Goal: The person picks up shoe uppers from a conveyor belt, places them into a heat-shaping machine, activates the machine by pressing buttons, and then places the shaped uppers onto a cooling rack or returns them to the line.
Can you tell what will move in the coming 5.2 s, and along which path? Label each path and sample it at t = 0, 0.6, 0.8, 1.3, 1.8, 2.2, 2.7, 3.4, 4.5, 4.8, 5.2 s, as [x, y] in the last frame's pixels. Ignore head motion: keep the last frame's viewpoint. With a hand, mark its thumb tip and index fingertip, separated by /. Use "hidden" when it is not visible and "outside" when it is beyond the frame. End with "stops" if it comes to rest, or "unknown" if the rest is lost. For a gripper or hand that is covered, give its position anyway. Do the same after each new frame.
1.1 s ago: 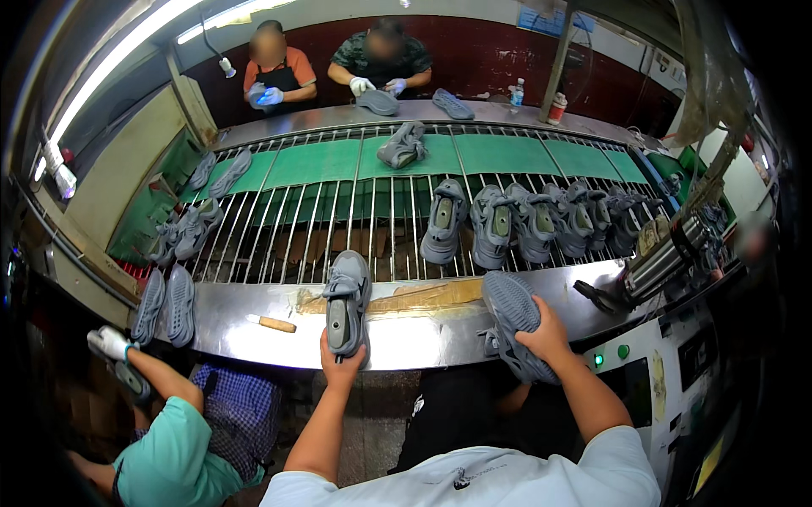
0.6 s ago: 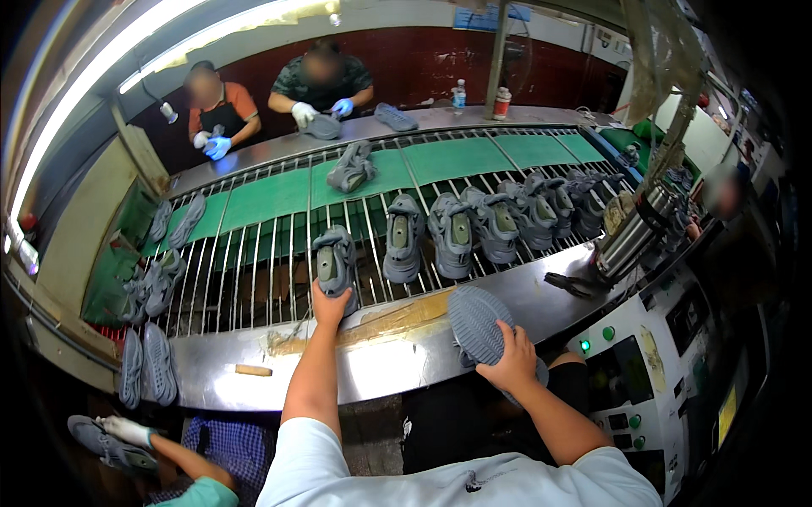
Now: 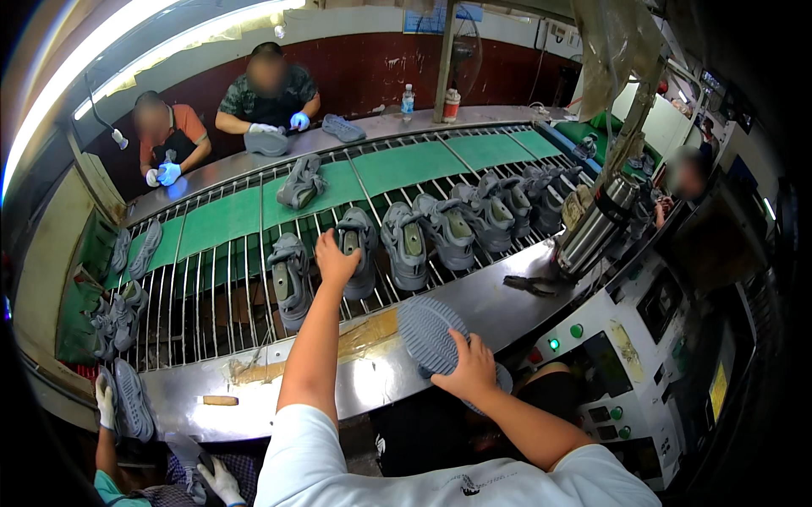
grey sneaker: [451, 351] [455, 342] [458, 347] [604, 368] [687, 290] [670, 296] [699, 307] [699, 307] hidden hidden hidden
grey sneaker: hidden hidden hidden [708, 389] [708, 389] [708, 389] [708, 389] [701, 388] [463, 371] [266, 388] [259, 346]
left hand: [354, 251]/[329, 230] [346, 261]/[332, 234] [347, 262]/[327, 237] [385, 368]/[381, 354] [380, 369]/[376, 356] [379, 374]/[376, 362] [458, 356]/[449, 342] [425, 383]/[425, 387] [409, 422]/[427, 391] [277, 418]/[258, 407] [281, 372]/[250, 368]

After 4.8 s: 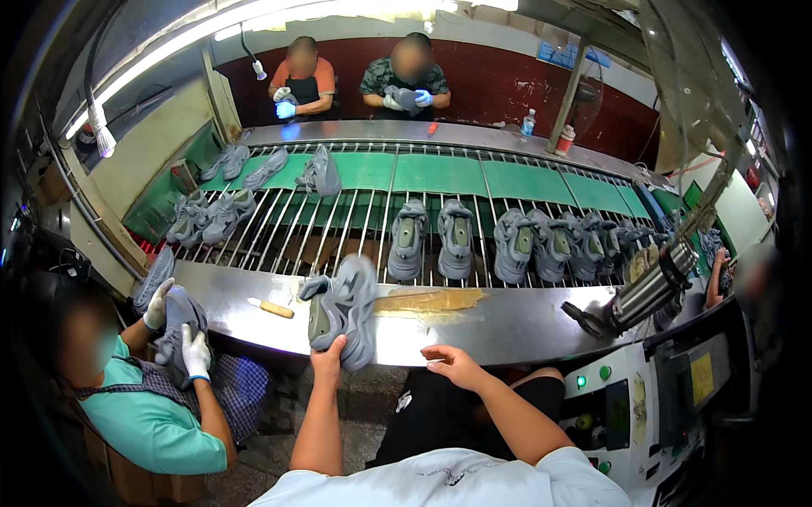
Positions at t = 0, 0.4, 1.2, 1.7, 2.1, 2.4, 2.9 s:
grey sneaker: [346, 311] [352, 277] [352, 233] stops
grey sneaker: [322, 171] [322, 171] [322, 171] [319, 175] [328, 186] [301, 235] [421, 380]
left hand: [343, 339]/[327, 326] [361, 306]/[335, 293] [310, 207]/[306, 211] [319, 189]/[302, 186] [317, 201]/[311, 206] [269, 264]/[271, 266] [347, 424]/[353, 407]
right hand: [430, 366]/[424, 353] [453, 306]/[459, 301] [433, 304]/[438, 306] [429, 304]/[435, 304] [428, 302]/[433, 305] [422, 299]/[426, 296] [443, 402]/[407, 372]

